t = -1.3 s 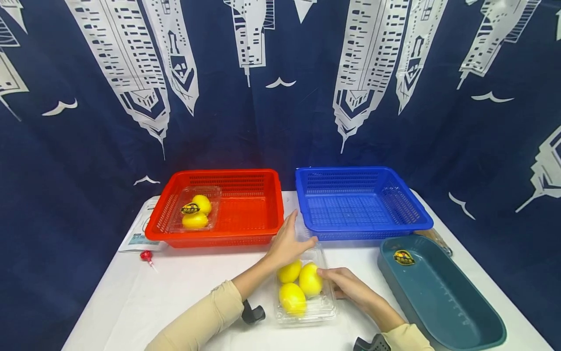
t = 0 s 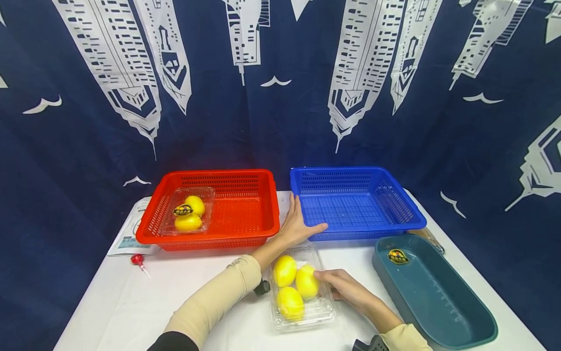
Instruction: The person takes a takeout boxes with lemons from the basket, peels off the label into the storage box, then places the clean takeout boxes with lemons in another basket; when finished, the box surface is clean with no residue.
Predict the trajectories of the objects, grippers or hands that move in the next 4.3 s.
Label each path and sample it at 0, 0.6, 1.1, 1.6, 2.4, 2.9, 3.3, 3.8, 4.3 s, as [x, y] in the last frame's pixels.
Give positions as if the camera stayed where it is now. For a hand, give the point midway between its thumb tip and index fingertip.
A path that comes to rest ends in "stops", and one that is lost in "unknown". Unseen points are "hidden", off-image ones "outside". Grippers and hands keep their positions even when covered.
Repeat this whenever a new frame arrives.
clear plastic box with three lemons: [300, 286] [300, 286] [305, 289] [313, 293] [339, 286] [350, 257] [363, 222] [370, 199] [373, 187]
right hand: [319, 277] [319, 277] [324, 281] [333, 284] [359, 272] [368, 242] [385, 214] [391, 190] [392, 183]

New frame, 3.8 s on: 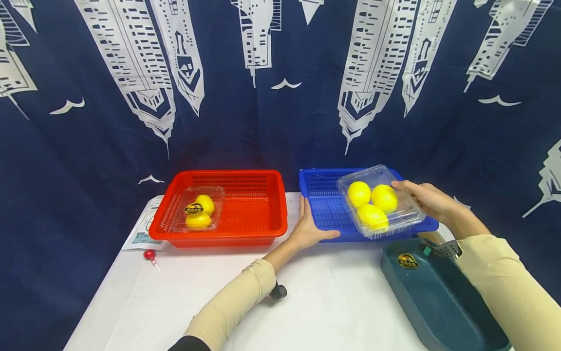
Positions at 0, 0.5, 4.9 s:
clear plastic box with three lemons: [380, 202] [382, 190] [381, 208]

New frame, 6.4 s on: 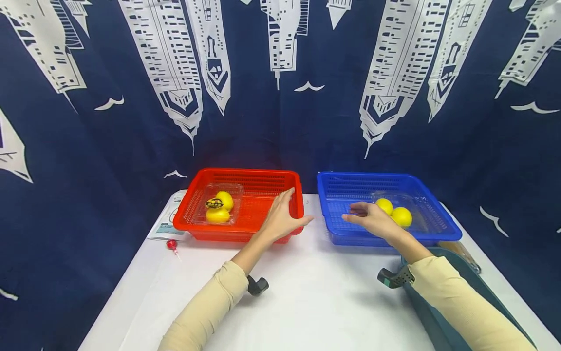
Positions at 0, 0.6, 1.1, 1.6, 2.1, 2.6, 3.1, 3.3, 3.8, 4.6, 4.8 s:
left hand: [308, 201] [233, 199] [199, 207] stops
right hand: [352, 211] [327, 212] [318, 214] [311, 210] [296, 203] [277, 192] [259, 187] [254, 189] [249, 194] [244, 199] [243, 199]

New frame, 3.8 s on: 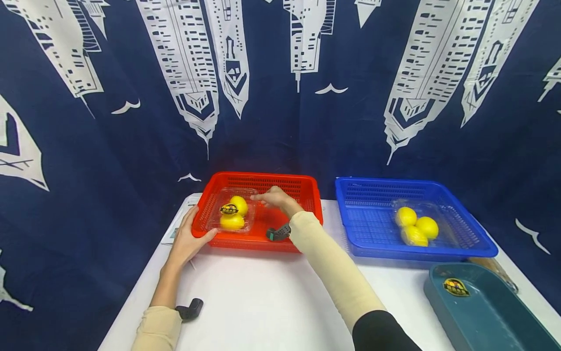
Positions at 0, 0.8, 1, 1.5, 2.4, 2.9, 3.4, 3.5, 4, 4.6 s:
clear plastic box with two lemons: [233, 211] [234, 210] [234, 209] [233, 208] [235, 204] [236, 201] [240, 198] [242, 198] [256, 198] [284, 213]
black and yellow label sticker: [229, 209] [229, 208] [228, 207] [225, 206] [227, 204] [229, 200] [234, 195] [236, 195] [252, 196] [277, 213]
right hand: [265, 200] [260, 205] [258, 205] [251, 204] [252, 201] [256, 196] [261, 192] [265, 193] [280, 194] [308, 211]

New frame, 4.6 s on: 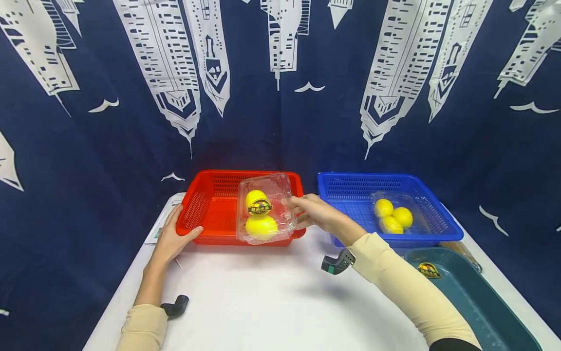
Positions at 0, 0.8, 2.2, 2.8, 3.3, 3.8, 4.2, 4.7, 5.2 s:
clear plastic box with two lemons: [266, 208] [297, 245] [322, 289] stops
black and yellow label sticker: [259, 208] [291, 247] [318, 290] stops
left hand: [196, 215] [196, 214] [196, 214] [195, 214] [194, 215] [194, 217] [227, 225] [275, 260] [293, 269]
right hand: [290, 205] [324, 245] [348, 288] stops

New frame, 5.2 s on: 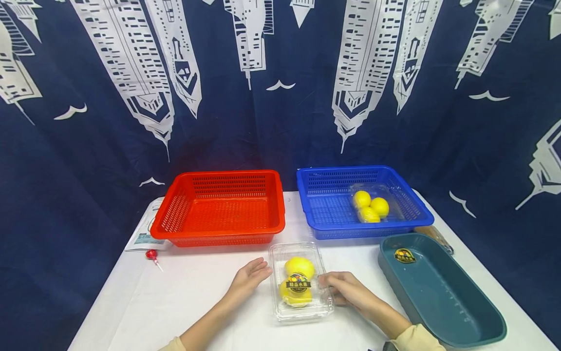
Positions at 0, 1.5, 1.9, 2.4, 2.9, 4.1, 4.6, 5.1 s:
right hand: [326, 283] [329, 268] [321, 260] [305, 271] [305, 276] stops

